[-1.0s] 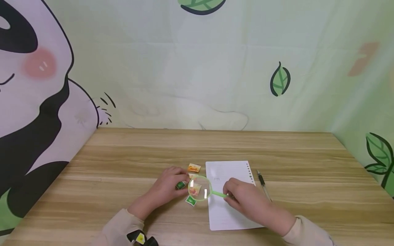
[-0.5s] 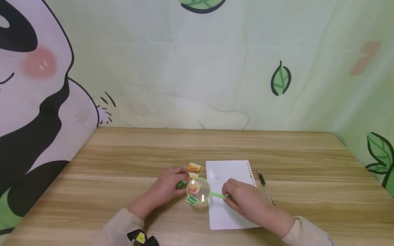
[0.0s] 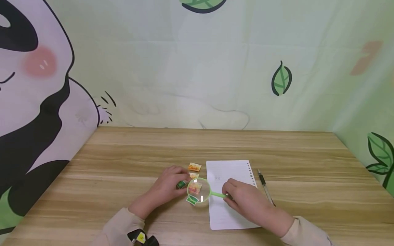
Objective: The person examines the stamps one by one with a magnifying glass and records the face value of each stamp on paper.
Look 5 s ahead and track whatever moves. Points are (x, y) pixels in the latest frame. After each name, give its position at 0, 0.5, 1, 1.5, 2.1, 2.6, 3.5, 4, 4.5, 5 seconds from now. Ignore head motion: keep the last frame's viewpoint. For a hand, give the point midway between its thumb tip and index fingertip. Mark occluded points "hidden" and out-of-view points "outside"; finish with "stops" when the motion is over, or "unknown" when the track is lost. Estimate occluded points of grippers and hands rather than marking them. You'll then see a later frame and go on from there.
green magnifying glass: (207, 193) (212, 186) (232, 169) (257, 164) (280, 171) (283, 176) stops
black and clear pen: (267, 191) (267, 191) (267, 191) (267, 191) (267, 191) (267, 191) (267, 191) (267, 191) (267, 191) (275, 201)
left hand: (189, 181) (191, 180) (197, 177) (203, 181) (208, 184) (208, 186) unknown
right hand: (221, 192) (225, 186) (240, 177) (261, 174) (280, 179) (283, 183) (279, 177) (263, 176) (256, 183) (254, 183)

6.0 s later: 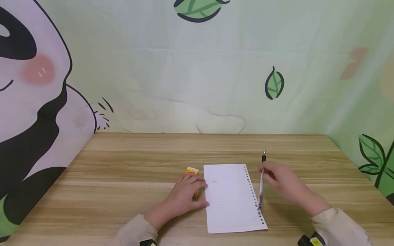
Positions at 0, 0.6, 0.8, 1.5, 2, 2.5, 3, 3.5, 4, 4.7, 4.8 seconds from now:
black and clear pen: (262, 180) (259, 175) (270, 173) (265, 169) (253, 168) (245, 173) (244, 176) (246, 177) stops
right hand: (252, 170) (249, 168) (247, 164) (241, 158) (228, 161) (220, 168) (219, 172) (220, 173) (222, 174) stops

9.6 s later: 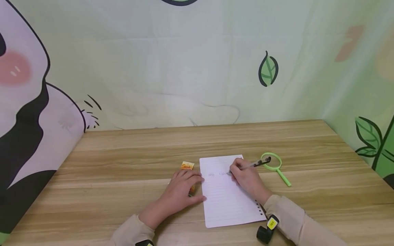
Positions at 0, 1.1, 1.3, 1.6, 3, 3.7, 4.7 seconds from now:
black and clear pen: (249, 166) (251, 162) (250, 162) (251, 165) (268, 166) (257, 176) (262, 176)
right hand: (227, 166) (226, 161) (226, 161) (228, 163) (237, 160) (246, 160) (250, 156)

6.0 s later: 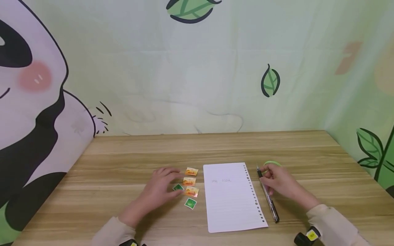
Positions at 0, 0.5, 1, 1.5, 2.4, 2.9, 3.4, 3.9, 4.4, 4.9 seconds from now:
green magnifying glass: (277, 174) (277, 174) (277, 174) (277, 174) (277, 174) (278, 176) (277, 176) (278, 175) (273, 163) (249, 151)
right hand: (252, 171) (250, 174) (250, 174) (252, 173) (273, 171) (274, 179) (275, 182) (277, 181) (273, 170) (253, 157)

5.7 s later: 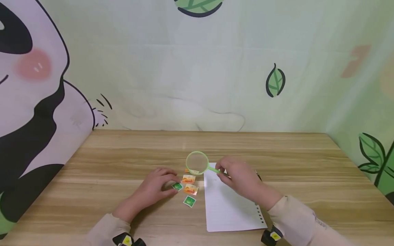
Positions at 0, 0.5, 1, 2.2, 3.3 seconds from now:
green magnifying glass: (205, 166) (194, 180) (190, 186) (192, 187) (247, 162)
left hand: (179, 181) (177, 182) (176, 181) (177, 181) (191, 178)
right hand: (215, 168) (204, 178) (201, 184) (203, 184) (248, 170)

